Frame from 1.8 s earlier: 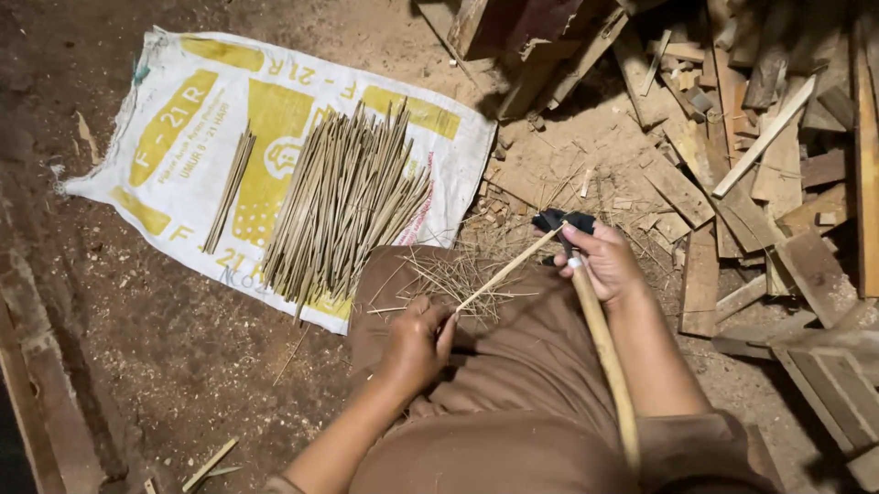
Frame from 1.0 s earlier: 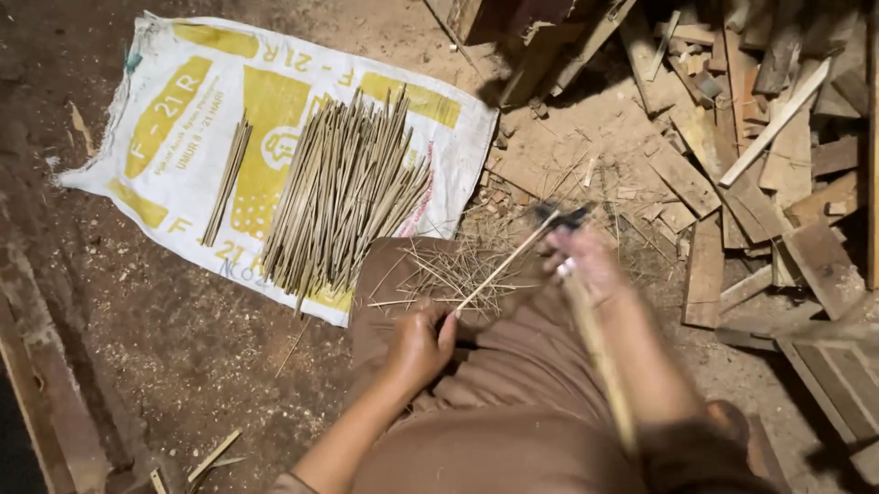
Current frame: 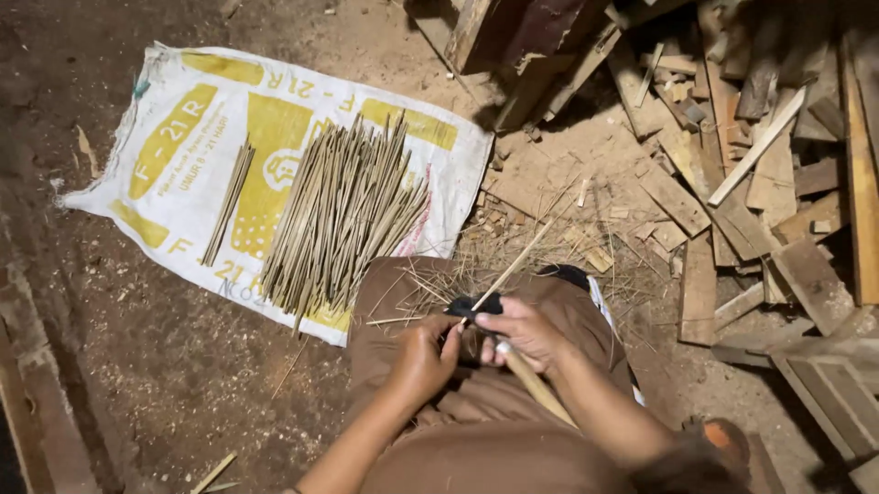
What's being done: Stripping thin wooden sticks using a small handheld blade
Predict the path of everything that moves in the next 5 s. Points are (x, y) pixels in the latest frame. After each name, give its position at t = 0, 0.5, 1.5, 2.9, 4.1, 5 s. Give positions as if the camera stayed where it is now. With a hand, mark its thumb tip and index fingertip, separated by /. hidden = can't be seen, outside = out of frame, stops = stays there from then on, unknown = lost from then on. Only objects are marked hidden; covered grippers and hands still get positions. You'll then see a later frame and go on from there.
knife with long wooden handle: (530, 379) (547, 381) (598, 354) (537, 366) (581, 346) (571, 350)
thin wooden stick: (507, 273) (507, 274) (502, 282) (463, 304) (409, 346) (496, 274)
left hand: (460, 328)/(464, 326) (456, 332)/(462, 335) (454, 338)/(461, 324) (462, 316)/(465, 313) (462, 314)/(454, 315) (464, 327)/(483, 310)
right hand: (477, 320)/(476, 313) (487, 304)/(485, 298) (538, 245)/(548, 233) (471, 296)/(473, 290) (534, 247)/(534, 244) (522, 249)/(523, 241)

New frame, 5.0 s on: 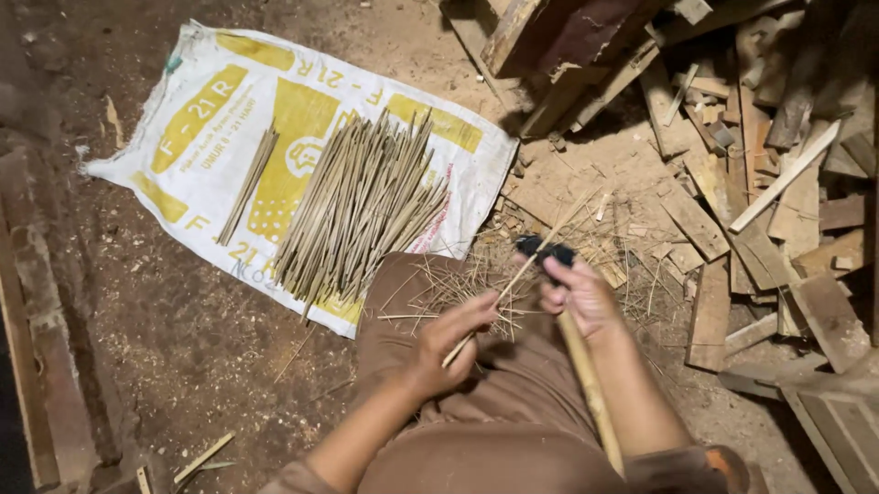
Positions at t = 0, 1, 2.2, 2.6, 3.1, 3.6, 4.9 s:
knife with long wooden handle: (582, 364) (546, 381) (608, 345) (492, 283) (382, 222) (369, 208) (534, 313)
thin wooden stick: (515, 280) (527, 265) (458, 294) (385, 262) (286, 217) (251, 190) hidden
left hand: (477, 330)/(499, 314) (463, 324)/(463, 325) (390, 345)/(392, 343) (336, 320)/(337, 305) (259, 269)/(259, 267) (237, 241)/(233, 243) (357, 265)/(356, 260)
right hand: (542, 258)/(543, 249) (487, 300)/(493, 296) (576, 236)/(576, 238) (432, 212)/(433, 212) (311, 167)/(314, 168) (293, 164)/(298, 165) (500, 252)/(485, 250)

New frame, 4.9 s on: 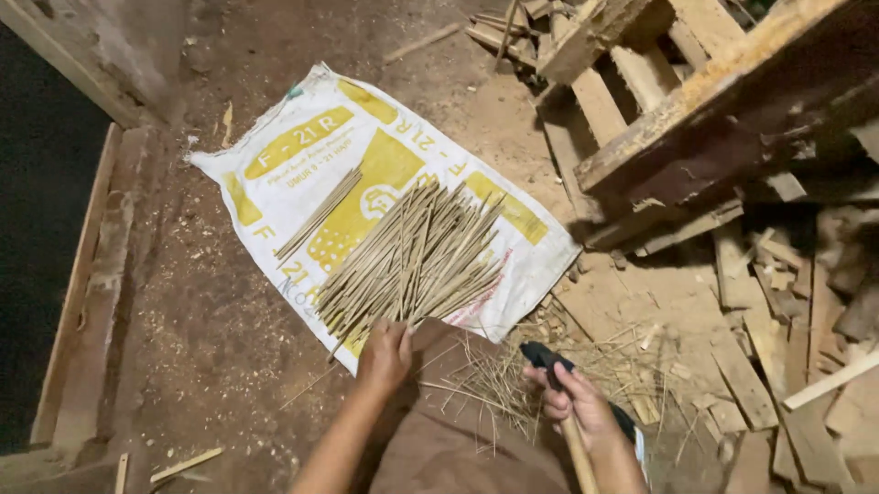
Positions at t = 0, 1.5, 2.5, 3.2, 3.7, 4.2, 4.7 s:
knife with long wooden handle: (574, 442) outside outside outside outside outside outside
thin wooden stick: (409, 268) (561, 388) (573, 395) (583, 388) (573, 399) (565, 397) (561, 400)
left hand: (409, 332)/(408, 327) (481, 435)/(486, 430) (485, 436)/(491, 442) (502, 436)/(507, 450) (499, 438)/(504, 449) (497, 427)/(495, 430) (494, 428)/(493, 433)
right hand: (555, 367)/(537, 356) (647, 378)/(643, 383) (708, 370)/(695, 363) (520, 438)/(512, 429) (521, 441)/(514, 435) (522, 421)/(526, 418) (560, 406)/(587, 403)

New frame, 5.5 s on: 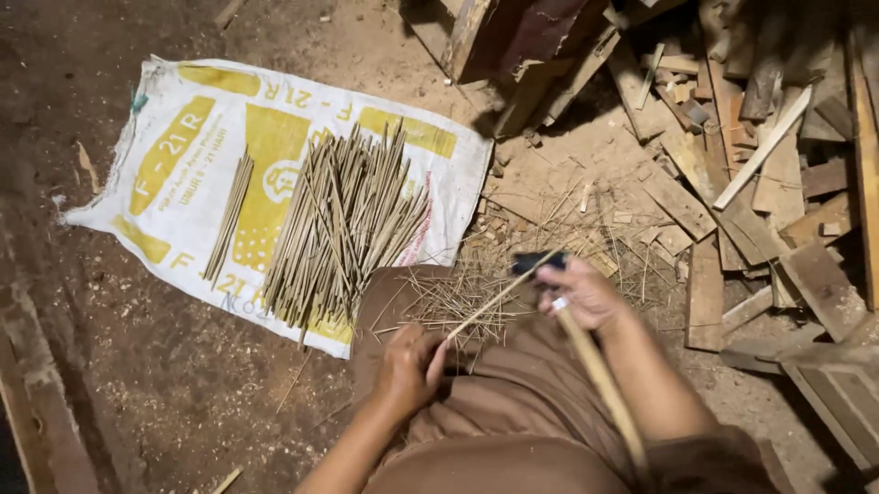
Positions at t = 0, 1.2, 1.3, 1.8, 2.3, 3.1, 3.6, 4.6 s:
knife with long wooden handle: (599, 373) (564, 381) (572, 366) (558, 369) (581, 360) (550, 362) (536, 386) (539, 393)
thin wooden stick: (500, 295) (484, 280) (486, 276) (483, 285) (400, 369) (410, 321) (497, 274) (501, 286)
left hand: (443, 342)/(443, 343) (428, 336)/(430, 332) (428, 341)/(431, 335) (431, 335)/(432, 329) (444, 343)/(446, 337) (411, 321)/(427, 311) (445, 341)/(443, 335) (453, 346)/(461, 339)
right hand: (539, 272)/(528, 260) (498, 291)/(495, 283) (516, 269)/(515, 258) (493, 283)/(490, 273) (532, 265)/(533, 253) (503, 276)/(497, 275) (475, 304)/(487, 300) (477, 319)/(473, 322)

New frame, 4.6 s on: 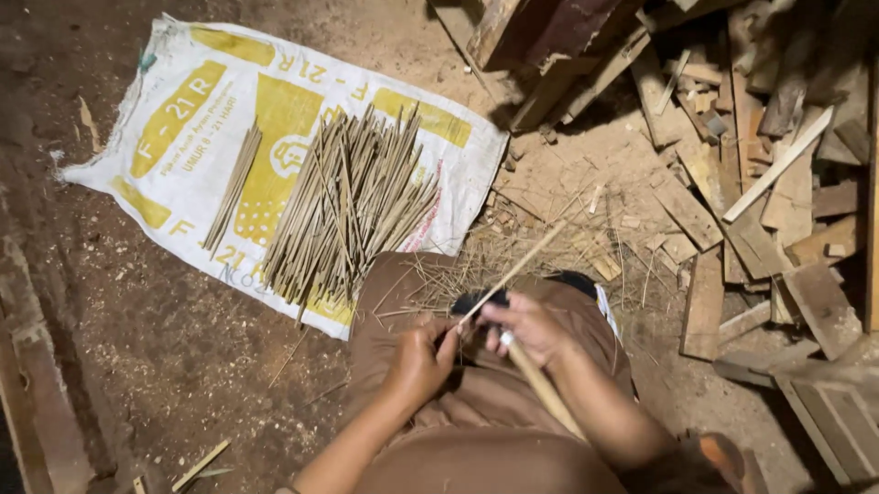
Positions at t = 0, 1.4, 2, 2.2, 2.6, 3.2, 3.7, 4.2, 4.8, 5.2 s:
knife with long wooden handle: (540, 384) (591, 355) (589, 358) (557, 373) (559, 377) (587, 349) (547, 375) (520, 375) (551, 353) (522, 371)
thin wooden stick: (510, 276) (496, 285) (493, 283) (494, 284) (488, 285) (487, 287) (481, 285) (452, 313) (450, 320) (411, 361)
left hand: (456, 332)/(465, 326) (443, 342)/(455, 330) (442, 341)/(448, 353) (442, 342)/(445, 359) (438, 346)/(455, 329) (437, 345)/(455, 336) (436, 339)/(456, 343) (455, 328)/(460, 329) (449, 335)/(455, 334) (447, 327)/(447, 329)
right hand: (483, 307)/(479, 310) (538, 244)/(537, 231) (542, 244)/(556, 230) (509, 278)/(509, 276) (498, 286)/(500, 283) (541, 236)/(557, 226) (489, 288)/(507, 261) (463, 314)/(462, 305) (484, 272)/(492, 264) (464, 315)/(467, 305)

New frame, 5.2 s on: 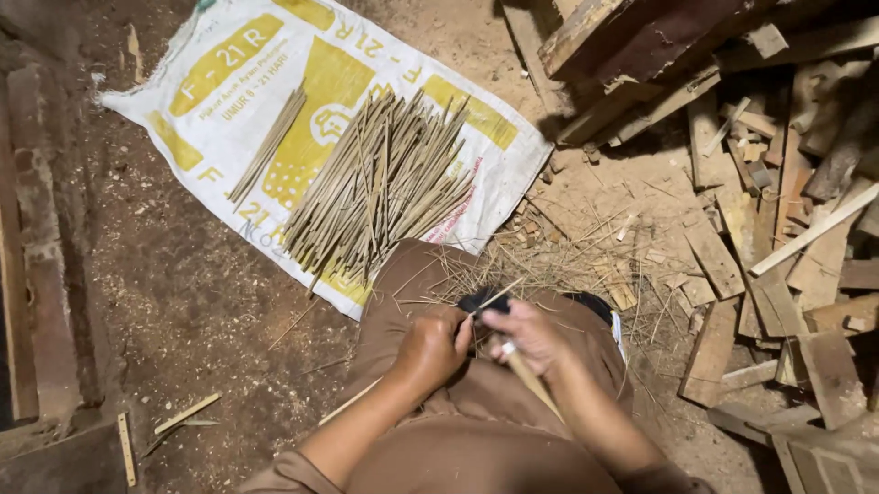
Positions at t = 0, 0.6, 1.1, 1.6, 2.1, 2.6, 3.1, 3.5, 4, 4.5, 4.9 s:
knife with long wooden handle: (530, 381) (570, 368) (526, 374) (587, 349) (509, 275) (389, 196) (397, 182) (407, 181) (454, 226) (497, 254) (485, 251)
thin wooden stick: (423, 351) (413, 348) (509, 261) (475, 289) (401, 244) (295, 181) (269, 152) hidden hidden hidden hidden
left hand: (465, 324)/(464, 326) (459, 324)/(453, 325) (447, 322)/(454, 323) (392, 348)/(403, 349) (348, 298)/(352, 299) (260, 227)/(258, 227) (248, 206)/(245, 207) (311, 159)/(299, 156) (323, 143)/(329, 146) (328, 129)/(317, 129) (320, 134)/(325, 137)
right hand: (483, 315)/(486, 306) (534, 268)/(539, 267) (470, 295)/(481, 289) (556, 248)/(562, 243) (463, 190)/(463, 188) (331, 127)/(335, 125) (337, 114)/(339, 114) (363, 146)/(359, 143) (427, 192)/(421, 192) (473, 233)/(465, 237) (470, 233)/(457, 244)

